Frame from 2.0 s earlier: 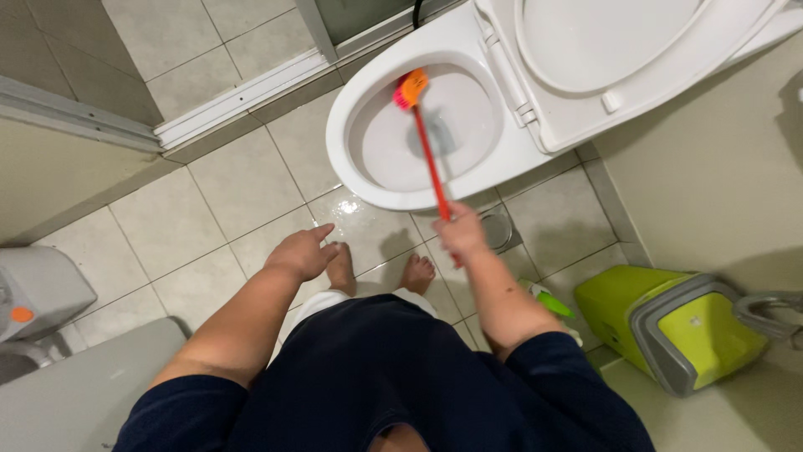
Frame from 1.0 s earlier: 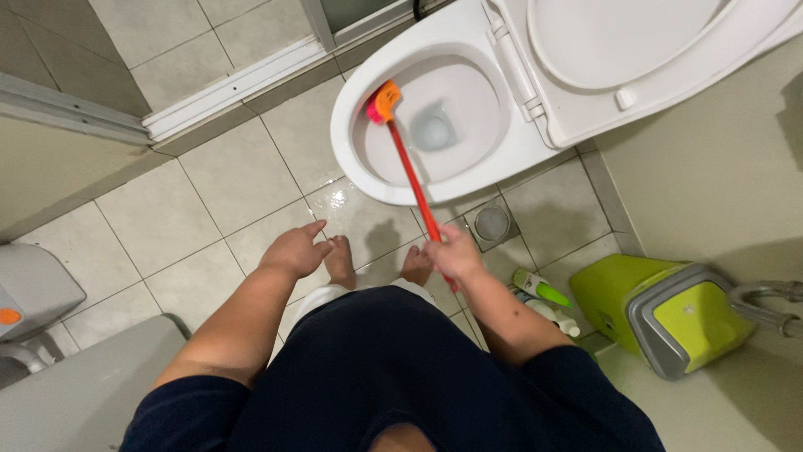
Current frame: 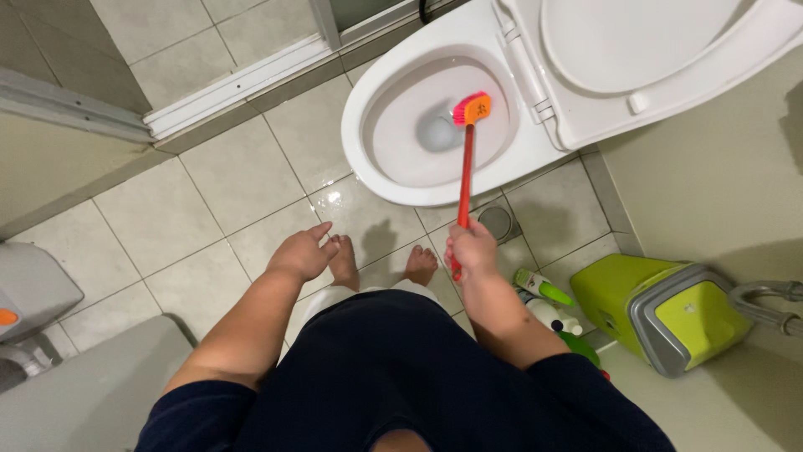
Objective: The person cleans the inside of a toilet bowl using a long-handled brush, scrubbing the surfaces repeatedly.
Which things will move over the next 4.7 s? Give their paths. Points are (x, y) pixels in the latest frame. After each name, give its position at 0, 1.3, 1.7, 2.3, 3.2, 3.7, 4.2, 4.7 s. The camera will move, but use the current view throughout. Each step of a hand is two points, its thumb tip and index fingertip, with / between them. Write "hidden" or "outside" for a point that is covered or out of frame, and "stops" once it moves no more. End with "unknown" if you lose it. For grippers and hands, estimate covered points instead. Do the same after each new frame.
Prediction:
red long-handled toilet brush with orange head: (467, 178) (469, 184) (466, 184) (479, 117) (467, 125) (404, 190) (478, 115) (533, 80)
left hand: (336, 244)/(329, 223) (337, 239)/(334, 216) (353, 236)/(350, 212) (368, 244)/(352, 222) (350, 273)/(337, 248) (350, 283)/(339, 258) (395, 276)/(376, 254) (418, 268)/(395, 247)
right hand: (453, 225)/(456, 220) (471, 235)/(472, 231) (502, 302)/(516, 277) (513, 204)/(525, 180) (488, 206)/(500, 183) (468, 265)/(470, 239) (519, 191)/(523, 167) (545, 157)/(552, 131)

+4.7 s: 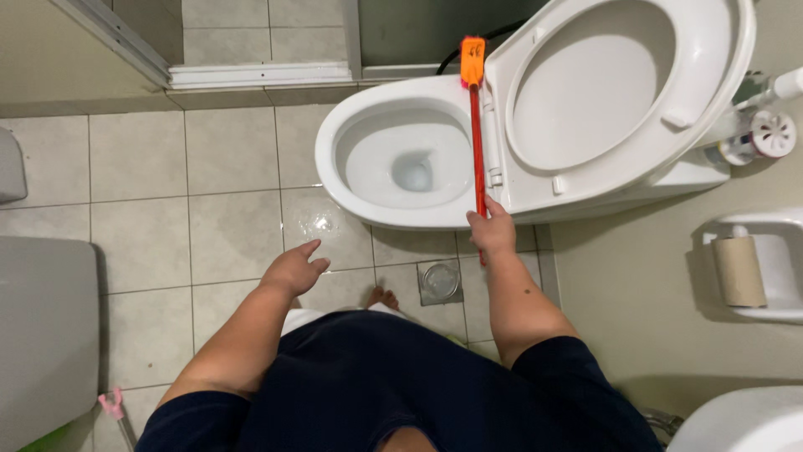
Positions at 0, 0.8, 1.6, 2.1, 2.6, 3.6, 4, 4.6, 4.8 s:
red long-handled toilet brush with orange head: (477, 148) (466, 187) (462, 157) (470, 226) (471, 284) (407, 310) (464, 291) (454, 314) (428, 307)
left hand: (325, 263)/(316, 241) (338, 232)/(340, 210) (305, 258)/(302, 235) (325, 254)/(335, 232) (325, 265)/(337, 244) (351, 354)/(358, 321) (347, 358)/(353, 324) (445, 374)/(447, 388) (421, 360)/(422, 369)
right hand: (470, 213)/(485, 196) (452, 277)/(469, 263) (454, 236)/(469, 215) (463, 322)/(477, 306) (445, 383)/(466, 374) (430, 404)/(441, 384) (465, 372)/(478, 356) (422, 386)/(425, 367) (401, 400)/(401, 378)

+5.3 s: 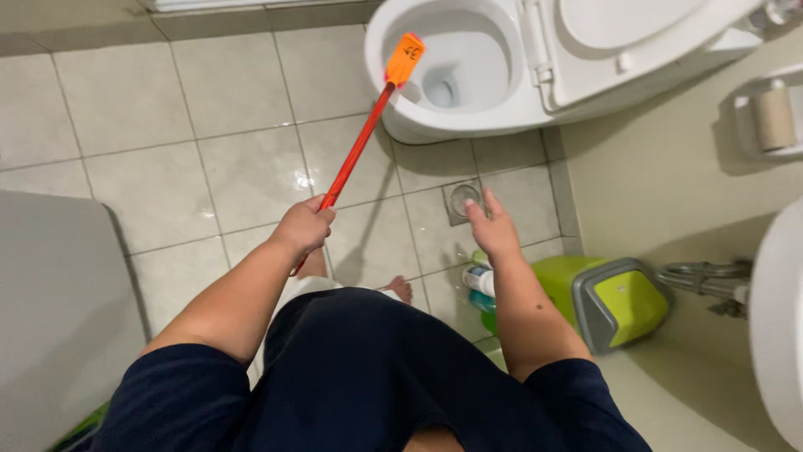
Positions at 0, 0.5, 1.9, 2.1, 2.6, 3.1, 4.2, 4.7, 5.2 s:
red long-handled toilet brush with orange head: (358, 148) (388, 166) (360, 55) (404, 34) (476, 5) (512, 15) (462, 34) (506, 29) (505, 15)
left hand: (332, 209)/(335, 200) (342, 216)/(343, 207) (342, 111)/(344, 111) (391, 89)/(393, 98) (471, 64)/(469, 74) (359, 120)/(339, 113) (379, 105)/(362, 97) (372, 104)/(354, 95) (363, 119)/(348, 109)
right hand: (468, 203)/(486, 190) (456, 215)/(473, 210) (485, 163)/(498, 160) (498, 152)/(511, 146) (483, 65)/(464, 59) (514, 85)/(520, 77) (476, 117)/(480, 104) (501, 107)/(508, 96) (500, 90)/(513, 77)

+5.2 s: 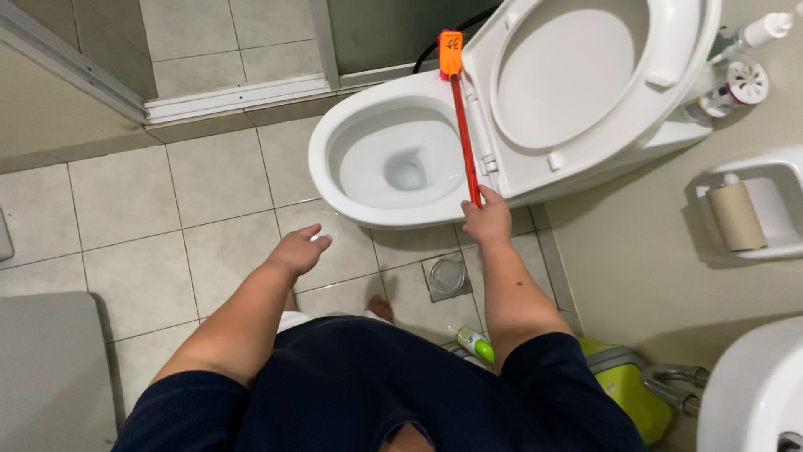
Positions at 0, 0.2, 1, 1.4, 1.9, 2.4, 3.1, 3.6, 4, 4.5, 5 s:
red long-handled toilet brush with orange head: (464, 136) (467, 133) (474, 163) (481, 161) (498, 215) (509, 278) (511, 301) (482, 305) (442, 295) (401, 272) (413, 267)
left hand: (328, 240)/(319, 226) (319, 234)/(311, 222) (317, 232)/(309, 219) (326, 237)/(317, 224) (371, 259)/(367, 241) (335, 292)/(330, 272) (366, 323)/(359, 301) (380, 337)/(368, 316) (379, 342)/(369, 319) (344, 337)/(334, 318) (309, 302)/(301, 288)
right hand: (464, 203)/(479, 187) (462, 204)/(480, 190) (470, 243)/(488, 225) (485, 240)/(501, 222) (517, 305)/(533, 285) (512, 371)/(531, 356) (515, 388)/(529, 370) (495, 406)/(507, 383) (479, 394)/(486, 372) (443, 367)/(450, 341) (446, 369)/(456, 344)

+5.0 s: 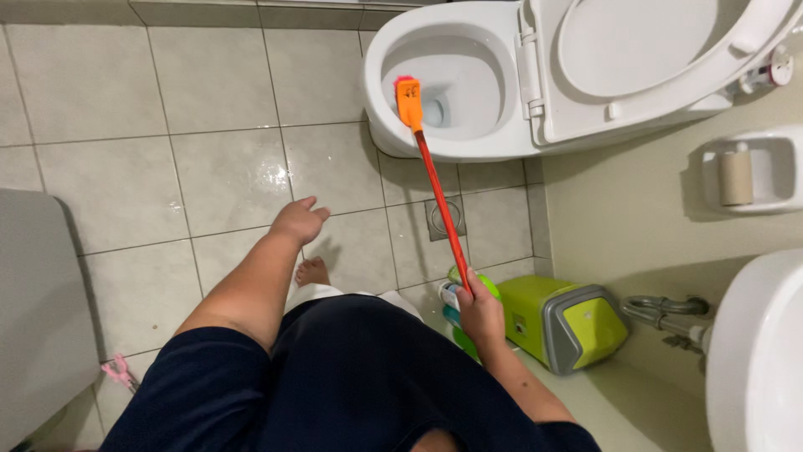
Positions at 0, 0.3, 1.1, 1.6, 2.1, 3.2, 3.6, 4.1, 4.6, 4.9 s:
red long-handled toilet brush with orange head: (438, 191) (439, 168) (514, 94) (429, 114) (433, 141) (439, 158) (464, 203) (434, 167) (446, 139) (494, 127)
left hand: (327, 211)/(313, 197) (338, 207)/(325, 196) (331, 212)/(312, 202) (328, 218)/(310, 207) (324, 222)/(307, 213) (345, 208)/(332, 194) (331, 216)/(320, 206) (293, 217)/(278, 208) (350, 189)/(334, 181) (356, 189)/(337, 182)
right hand: (459, 289)/(468, 268) (462, 276)/(472, 258) (511, 180)/(524, 166) (476, 204)/(479, 184) (484, 234)/(488, 213) (468, 254)/(478, 234) (482, 289)/(488, 272) (469, 248)/(477, 222) (483, 211)/(486, 186) (523, 196)/(524, 173)

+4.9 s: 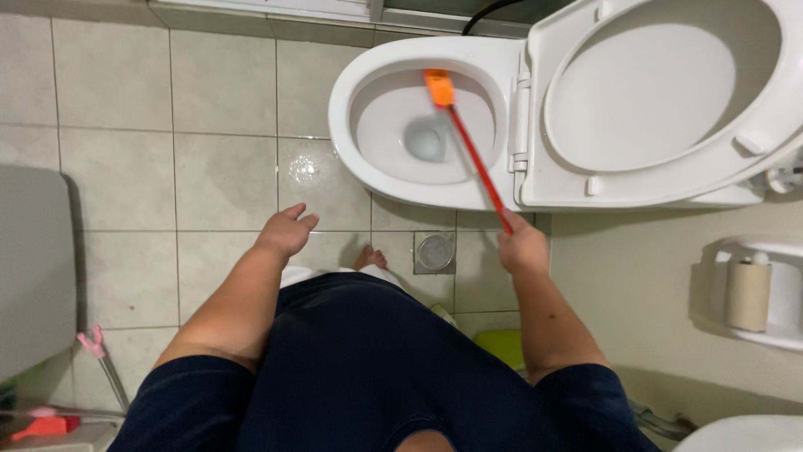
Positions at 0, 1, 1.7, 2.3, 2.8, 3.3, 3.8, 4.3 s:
red long-handled toilet brush with orange head: (476, 157) (477, 170) (423, 170) (407, 177) (378, 181) (418, 158) (410, 161) (441, 167)
left hand: (315, 216)/(302, 205) (277, 173)/(275, 164) (278, 174)/(277, 166) (283, 185)/(277, 175) (304, 193)/(296, 181) (291, 193)/(283, 182) (292, 195)/(285, 182) (287, 200)/(281, 188)
right hand: (500, 235)/(505, 210) (492, 244)/(502, 227) (467, 218)/(472, 212) (438, 248)/(443, 237) (392, 258)/(402, 232) (404, 222)/(419, 207) (406, 232)/(414, 217) (439, 236)/(451, 217)

